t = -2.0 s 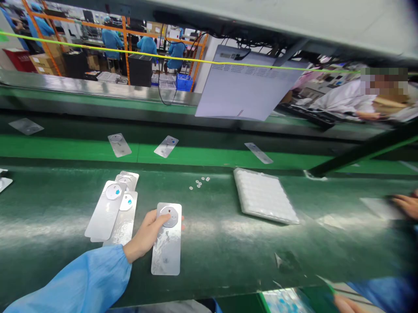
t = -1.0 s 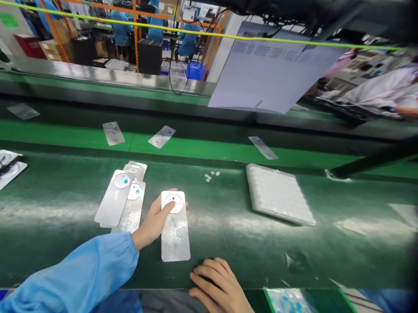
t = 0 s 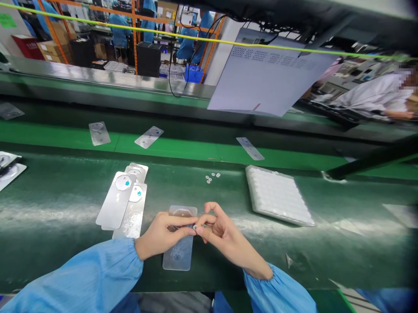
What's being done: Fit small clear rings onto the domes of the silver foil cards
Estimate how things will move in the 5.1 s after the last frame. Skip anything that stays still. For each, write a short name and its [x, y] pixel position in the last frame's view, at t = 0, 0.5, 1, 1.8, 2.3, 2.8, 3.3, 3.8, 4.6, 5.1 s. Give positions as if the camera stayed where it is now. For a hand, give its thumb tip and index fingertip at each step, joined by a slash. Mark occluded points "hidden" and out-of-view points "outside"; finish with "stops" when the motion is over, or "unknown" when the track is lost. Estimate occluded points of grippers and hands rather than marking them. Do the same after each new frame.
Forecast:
silver foil card: [180, 238] [178, 235] [178, 236] [183, 233] [183, 235] [178, 235] [180, 237] [179, 241] [182, 244] [179, 247]
small clear ring: [195, 228] [194, 224] [191, 221] [188, 214] [187, 215] hidden hidden hidden hidden hidden
left hand: [196, 230]/[199, 220] [193, 224]/[196, 227] [192, 225]/[194, 217] [190, 226]/[185, 194] [188, 223]/[167, 186] [190, 214]/[185, 203] [190, 223]/[189, 205] [190, 226]/[192, 209] [193, 226]/[192, 209] [194, 231]/[194, 212]
right hand: [199, 226]/[203, 216] [195, 224]/[194, 233] [193, 222]/[191, 229] [189, 216]/[187, 221] [184, 217]/[191, 226] [192, 216]/[191, 221] [184, 222]/[185, 218] [182, 227]/[186, 223] [188, 228]/[187, 220] [188, 232]/[187, 224]

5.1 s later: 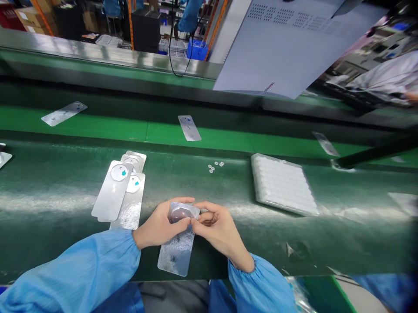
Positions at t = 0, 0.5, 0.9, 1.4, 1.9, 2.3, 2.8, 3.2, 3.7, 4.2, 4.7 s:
silver foil card: [178, 239] [186, 224] [189, 229] [188, 230] [189, 233] [188, 233] [186, 233] [187, 232] [192, 233] [186, 235] [186, 234]
left hand: [194, 223]/[194, 202] [188, 206]/[189, 192] [189, 209]/[189, 191] [190, 211]/[180, 181] [191, 214]/[183, 183] [190, 213]/[183, 184] [190, 212]/[191, 198] [187, 210]/[189, 196] [191, 212]/[187, 195] [198, 226]/[200, 219] [198, 229]/[193, 204]
right hand: [188, 224]/[186, 216] [195, 211]/[192, 199] [194, 214]/[187, 204] [195, 203]/[194, 209] [194, 208]/[188, 210] [195, 206]/[189, 212] [198, 205]/[194, 213] [204, 213]/[201, 222] [198, 232]/[197, 242] [197, 218]/[191, 227] [197, 214]/[195, 220]

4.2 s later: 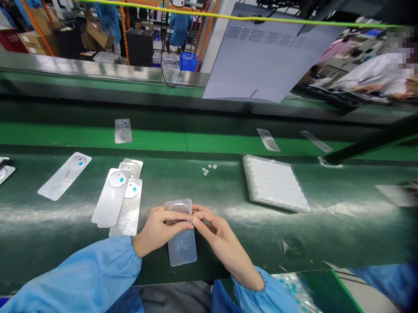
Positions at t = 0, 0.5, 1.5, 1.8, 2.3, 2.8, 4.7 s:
silver foil card: [181, 233] [181, 232] [177, 232] [170, 228] [163, 136] [80, 131] [80, 131]
silver foil card: [123, 130] [123, 130] [123, 130] [123, 130] [123, 130] [59, 106] [176, 228]
small clear ring: [191, 221] [190, 216] [183, 212] hidden hidden hidden hidden
left hand: [194, 227]/[196, 220] [195, 230]/[190, 206] [189, 219]/[172, 183] [185, 209]/[178, 196] [94, 137]/[91, 129] [116, 129]/[115, 123] [179, 199]/[184, 205]
right hand: [192, 218]/[188, 228] [193, 215]/[191, 222] [184, 211]/[195, 212] [178, 228]/[185, 237] [175, 144]/[178, 154] [176, 190]/[173, 190] [287, 235]/[287, 235]

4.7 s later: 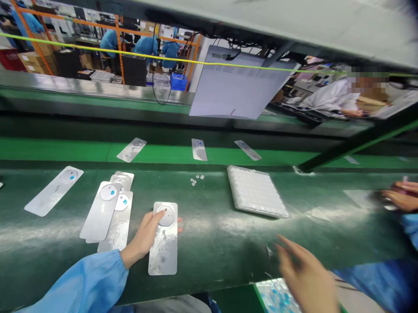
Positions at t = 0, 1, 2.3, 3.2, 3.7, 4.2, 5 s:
silver foil card: [164, 238] [164, 236] [162, 241] [161, 240] [178, 165] [172, 146] [172, 146]
silver foil card: [199, 150] [199, 150] [199, 150] [199, 150] [199, 150] [152, 142] [168, 238]
left hand: [168, 210]/[174, 215] [168, 207]/[175, 214] [183, 234]/[178, 208] [176, 227]/[160, 194] [163, 162]/[155, 150] [167, 142]/[168, 143] [178, 216]/[177, 210]
right hand: [267, 240]/[269, 240] [198, 301]/[186, 300] [177, 223]/[177, 231] [173, 220]/[185, 229] [178, 167]/[180, 175] [175, 170]/[173, 174] [183, 224]/[174, 216]

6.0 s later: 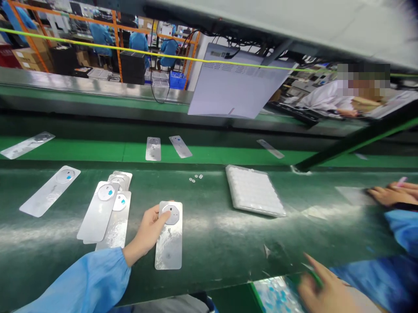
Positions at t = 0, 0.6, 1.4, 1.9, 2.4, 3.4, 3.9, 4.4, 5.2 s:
silver foil card: [169, 236] [168, 233] [168, 228] [176, 243] [174, 247] [175, 247] [175, 165] [169, 151] [163, 143]
silver foil card: [180, 146] [180, 146] [180, 146] [180, 146] [180, 146] [180, 146] [180, 146] [126, 127] [215, 203]
small clear ring: hidden [197, 189] [191, 206] [185, 224] [183, 226] [181, 226] hidden hidden hidden
left hand: [174, 211]/[176, 204] [173, 209]/[176, 207] [166, 204]/[163, 194] [176, 222]/[182, 214] [182, 227]/[187, 223] [181, 226]/[178, 203] [148, 154]/[137, 142] [155, 154]/[154, 150] [168, 149]/[168, 146]

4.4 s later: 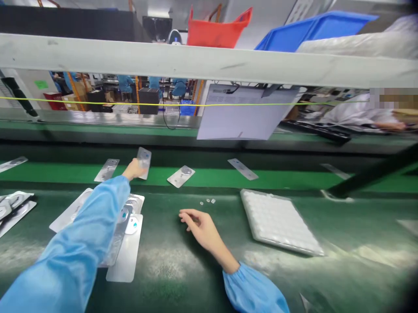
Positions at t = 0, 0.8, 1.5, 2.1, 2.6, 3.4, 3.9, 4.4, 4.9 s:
silver foil card: [181, 177] [176, 167] [160, 172] stops
silver foil card: [142, 163] [216, 233] [206, 249] [178, 270] [178, 273] [177, 275] [179, 275] [181, 274] [178, 277]
small blue film tab: hidden [211, 213] [198, 231] [187, 247] [188, 249] [189, 249] [191, 253] hidden hidden
left hand: [167, 179]/[167, 175] [181, 173]/[180, 169] [197, 216]/[193, 203] [189, 250]/[188, 229] [192, 255]/[186, 226] [190, 256]/[187, 227] [192, 258]/[184, 225] stops
right hand: [182, 211]/[178, 211] [204, 230]/[194, 236] [195, 242]/[190, 252] [194, 254]/[184, 244] [194, 245]/[192, 249] [195, 256]/[184, 249] [195, 247]/[194, 254] outside/[328, 311] [209, 195]/[212, 198]

